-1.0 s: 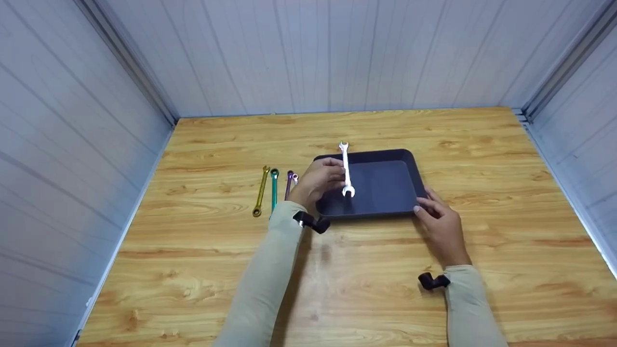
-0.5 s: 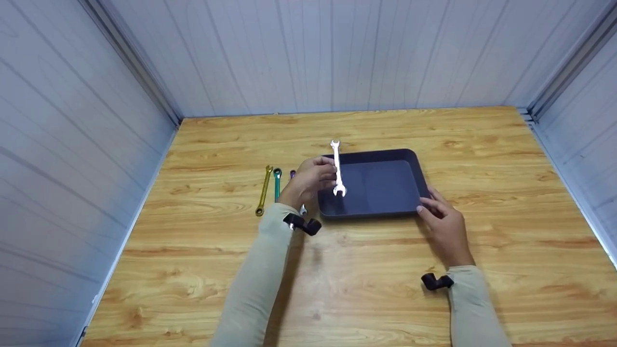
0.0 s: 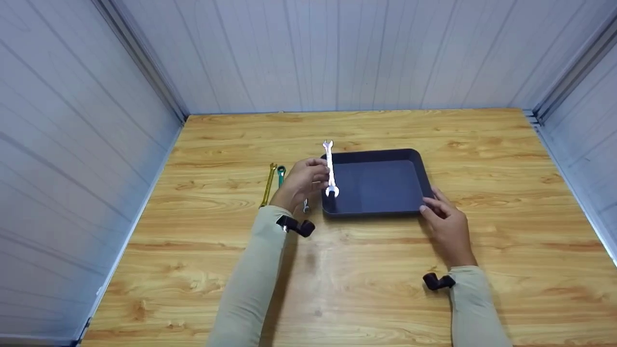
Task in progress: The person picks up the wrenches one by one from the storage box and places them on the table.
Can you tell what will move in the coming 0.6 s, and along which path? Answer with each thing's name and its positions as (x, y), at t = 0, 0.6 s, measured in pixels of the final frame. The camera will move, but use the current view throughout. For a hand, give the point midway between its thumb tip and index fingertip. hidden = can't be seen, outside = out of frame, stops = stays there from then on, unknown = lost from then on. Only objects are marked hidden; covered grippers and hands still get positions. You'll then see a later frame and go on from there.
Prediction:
large silver open-end wrench: (330, 169) (314, 173)
left hand: (326, 166) (309, 171)

